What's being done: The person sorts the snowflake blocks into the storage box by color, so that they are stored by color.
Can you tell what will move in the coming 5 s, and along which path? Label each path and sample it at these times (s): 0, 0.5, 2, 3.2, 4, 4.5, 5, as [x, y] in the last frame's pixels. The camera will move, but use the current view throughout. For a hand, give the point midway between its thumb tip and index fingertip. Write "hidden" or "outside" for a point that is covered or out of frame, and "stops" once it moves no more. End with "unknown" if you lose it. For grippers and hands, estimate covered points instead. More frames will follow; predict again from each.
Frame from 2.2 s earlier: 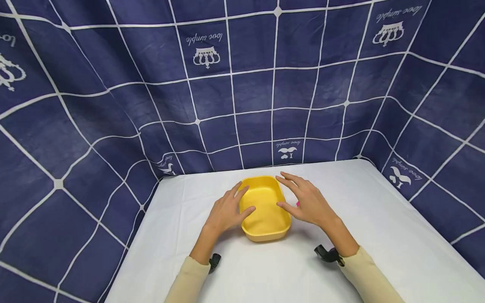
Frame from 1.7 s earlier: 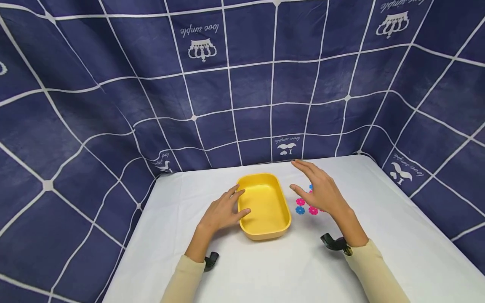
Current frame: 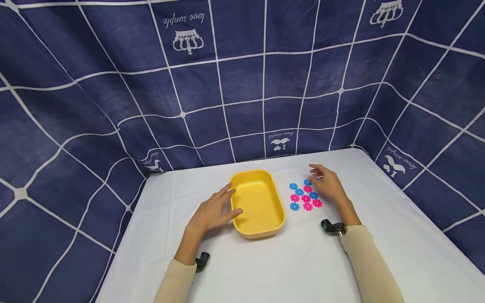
blue snowflake block: [308, 182] [308, 182] [305, 175] [289, 168] [265, 179] [255, 186] [247, 198]
right hand: [309, 172] [309, 179] [305, 175] [287, 167] [263, 180] [252, 189] [245, 201]

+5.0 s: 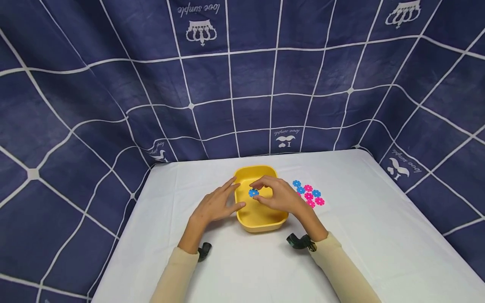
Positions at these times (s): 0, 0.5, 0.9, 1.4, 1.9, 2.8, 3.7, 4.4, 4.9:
blue snowflake block: [254, 193] [250, 206] [250, 211] [251, 216] stops
right hand: [251, 195] [247, 209] [246, 214] [246, 220] [247, 221] [246, 217] [252, 205] [261, 197] [276, 186]

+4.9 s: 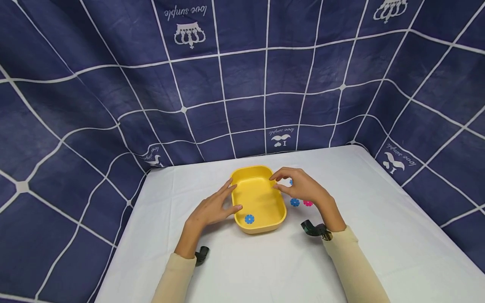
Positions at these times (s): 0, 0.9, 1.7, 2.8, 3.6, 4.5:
right hand: [271, 186] [291, 177] [295, 179] [296, 190] [295, 191] [296, 185]

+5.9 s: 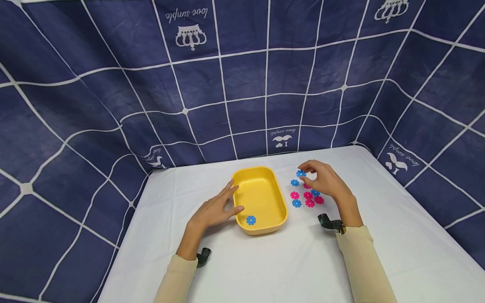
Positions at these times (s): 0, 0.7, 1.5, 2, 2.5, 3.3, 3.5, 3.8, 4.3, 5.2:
blue snowflake block: [302, 173] [298, 173] [285, 175] [273, 180] [264, 186] [251, 191] [250, 191] [248, 191] [247, 193] [245, 200]
right hand: [299, 176] [295, 175] [283, 178] [270, 183] [260, 189] [248, 196] [247, 196] [246, 195] [244, 198] [242, 204]

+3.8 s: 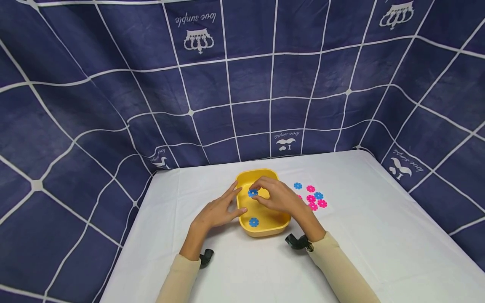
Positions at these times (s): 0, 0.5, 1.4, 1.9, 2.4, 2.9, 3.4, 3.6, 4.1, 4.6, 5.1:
blue snowflake block: [252, 193] [251, 195] [249, 202] [250, 206] [251, 208] stops
right hand: [251, 197] [248, 199] [246, 206] [246, 210] [246, 214] [246, 216] [247, 216] [247, 216] [247, 215] [246, 214] [246, 212]

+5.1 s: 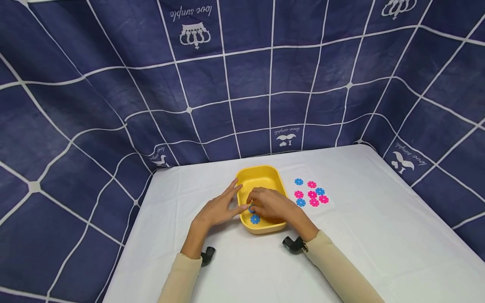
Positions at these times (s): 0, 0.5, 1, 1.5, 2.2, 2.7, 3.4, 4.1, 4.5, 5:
right hand: [247, 209] [248, 202] [249, 200] [260, 190] [275, 180] [283, 176] [289, 173] [290, 174] [292, 177] [296, 182]

